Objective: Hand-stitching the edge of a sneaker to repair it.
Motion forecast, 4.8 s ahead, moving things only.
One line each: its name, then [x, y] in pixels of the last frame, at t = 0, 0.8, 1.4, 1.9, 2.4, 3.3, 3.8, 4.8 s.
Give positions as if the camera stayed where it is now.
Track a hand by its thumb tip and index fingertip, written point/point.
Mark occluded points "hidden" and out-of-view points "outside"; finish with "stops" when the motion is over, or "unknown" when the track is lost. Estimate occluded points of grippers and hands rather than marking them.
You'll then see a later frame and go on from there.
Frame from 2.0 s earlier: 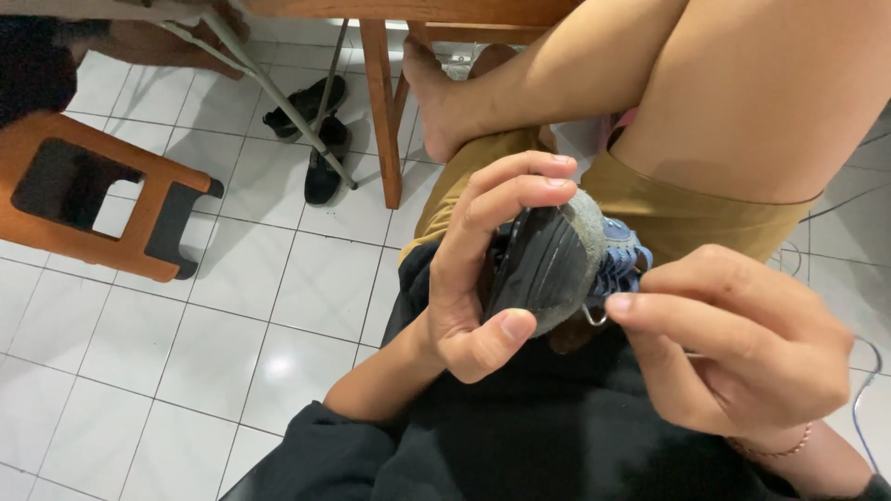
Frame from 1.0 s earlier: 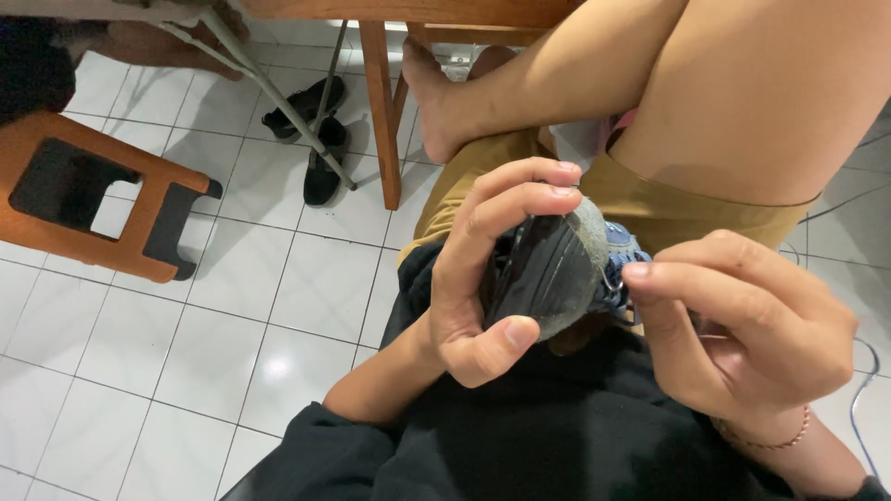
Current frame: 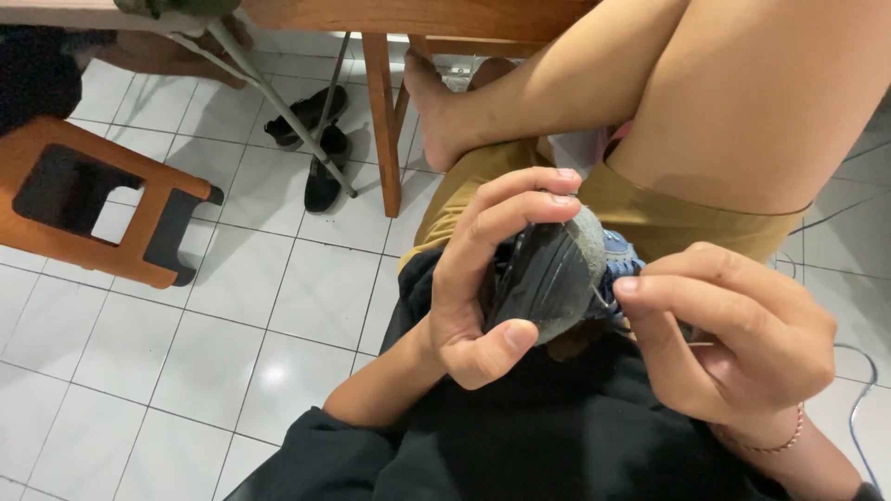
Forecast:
hooked metal stitching tool: [604, 301] [598, 310] [601, 302] [617, 309] [638, 281] [600, 296] [616, 277] [609, 278]
right hand: [634, 284]/[627, 286] [635, 291]/[626, 290] [633, 286]/[625, 288] [642, 272]/[641, 282] [654, 251]/[656, 262] [636, 280]/[624, 285] [641, 283]/[645, 272] [626, 288]/[627, 285]

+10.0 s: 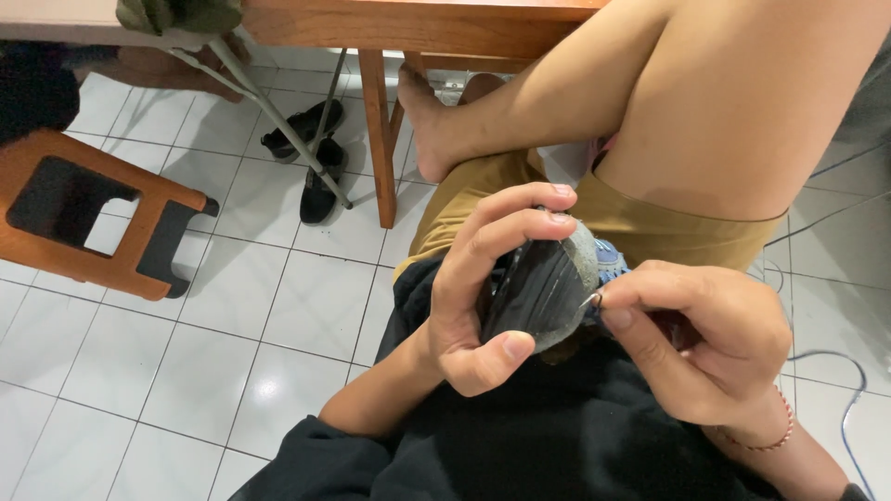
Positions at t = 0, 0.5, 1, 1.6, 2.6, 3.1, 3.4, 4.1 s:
blue and gray sneaker: [555, 287] [553, 283] [553, 282] [553, 280] [580, 314] [596, 278] [614, 270] [589, 281]
hooked metal stitching tool: [593, 296] [594, 296] [591, 316] [594, 306] [731, 389] hidden hidden hidden
left hand: [523, 337]/[562, 227] [520, 333]/[558, 221] [520, 330]/[559, 221] [518, 327]/[558, 218] [616, 431]/[652, 323] [630, 439]/[689, 437] [629, 431]/[702, 439] [556, 443]/[693, 411]
right hand: [615, 304]/[610, 299] [613, 303]/[612, 297] [611, 297]/[610, 296] [614, 287]/[615, 286] [723, 388]/[729, 365] [797, 478]/[776, 449] [757, 485]/[757, 460] [743, 436]/[735, 435]

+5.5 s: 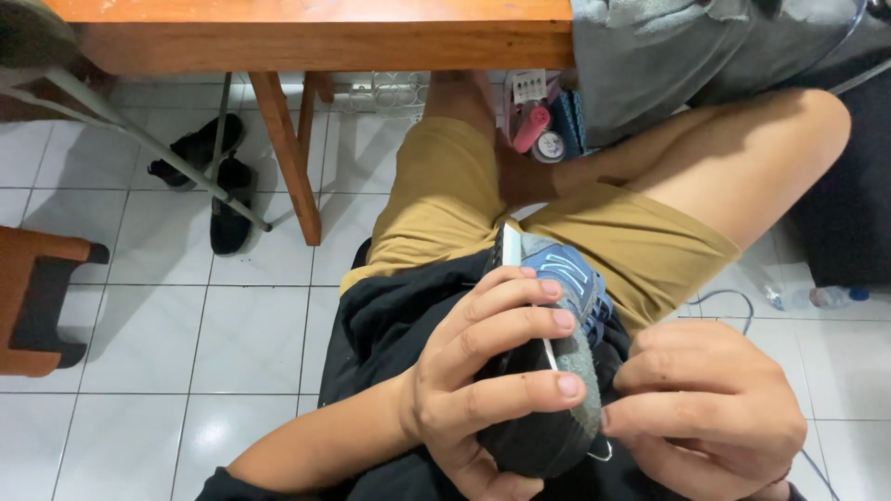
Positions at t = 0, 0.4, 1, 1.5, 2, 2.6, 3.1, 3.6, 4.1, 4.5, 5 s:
blue and gray sneaker: [554, 348] [562, 344] [572, 328] [568, 327] [601, 293] [557, 186] [487, 253] [430, 218] [392, 245] [392, 270] [427, 316]
hooked metal stitching tool: [603, 454] [605, 449] [588, 442] [580, 437] [593, 406] [595, 281] [566, 228] [435, 317] [426, 342] [468, 352] [577, 354]
left hand: [534, 487]/[571, 389] [535, 483]/[574, 377] [539, 465]/[567, 353] [539, 454]/[567, 342] [584, 330]/[614, 213] [559, 94]/[609, 46] [499, 112]/[585, 98] [349, 164]/[450, 155] [290, 186]/[405, 160] [300, 236]/[382, 205] [379, 316]/[412, 189]
right hand: [625, 425]/[605, 418] [625, 423]/[606, 415] [612, 419]/[592, 416] [605, 415]/[588, 413] [622, 383]/[601, 385] [614, 267]/[613, 264] [588, 244]/[589, 231] [462, 319]/[448, 308] [451, 339]/[435, 334] [490, 350]/[476, 345] [589, 348]/[584, 343]

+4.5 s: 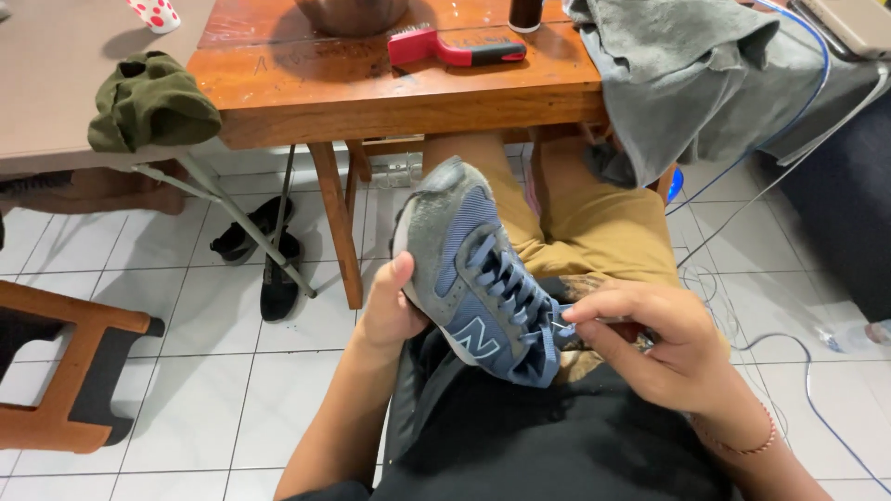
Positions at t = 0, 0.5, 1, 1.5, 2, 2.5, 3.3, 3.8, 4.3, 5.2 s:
blue and gray sneaker: [477, 278] [533, 289] [501, 355] [515, 358] [507, 346] [517, 352] [520, 349] [524, 350] [495, 394] [526, 334]
hooked metal stitching tool: [564, 327] [663, 316] [655, 334] [650, 324] [619, 333] [617, 346] [637, 319] [651, 325] [646, 386] [642, 352]
left hand: [406, 250]/[464, 228] [503, 279]/[507, 196] [539, 259]/[555, 270] [566, 266]/[564, 301] [528, 245]/[548, 294] [538, 252]/[559, 270] [537, 253]/[560, 293] [541, 271]/[588, 276] [542, 328]/[539, 335] [545, 371]/[540, 265]
right hand: [583, 324]/[571, 319] [673, 308]/[667, 305] [659, 316]/[668, 313] [653, 309]/[659, 312] [625, 320]/[627, 319] [620, 332]/[621, 329] [642, 313]/[650, 306] [668, 315]/[677, 307] [650, 372]/[651, 358] [593, 349]/[625, 303]

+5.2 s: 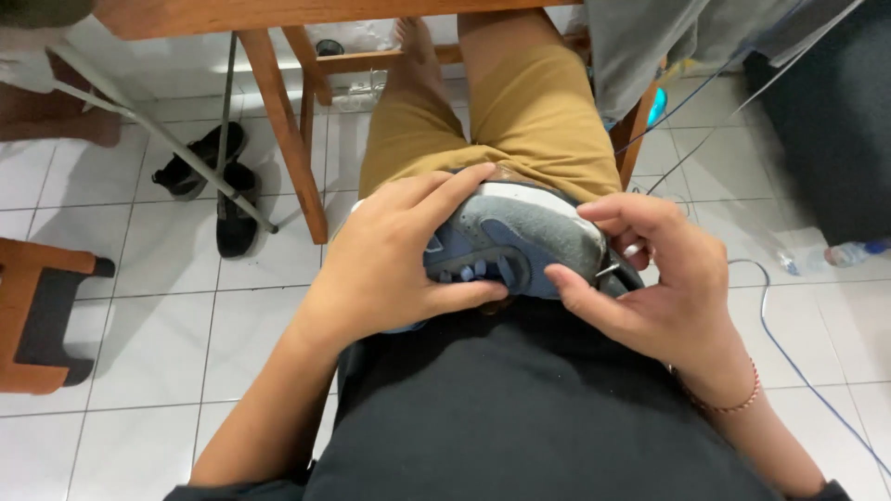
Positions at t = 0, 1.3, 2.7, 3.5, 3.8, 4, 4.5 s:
blue and gray sneaker: [480, 253] [488, 282] [485, 296] [488, 261] stops
hooked metal stitching tool: [610, 270] [587, 313] [579, 327] [575, 280] [574, 276] [570, 292] [572, 290]
left hand: [501, 295]/[496, 169] [515, 387]/[542, 212] [520, 380]/[539, 224] [530, 339]/[537, 195] stops
right hand: [556, 269]/[594, 214] [600, 298]/[609, 281] [597, 311]/[609, 303] [590, 269]/[612, 265] stops

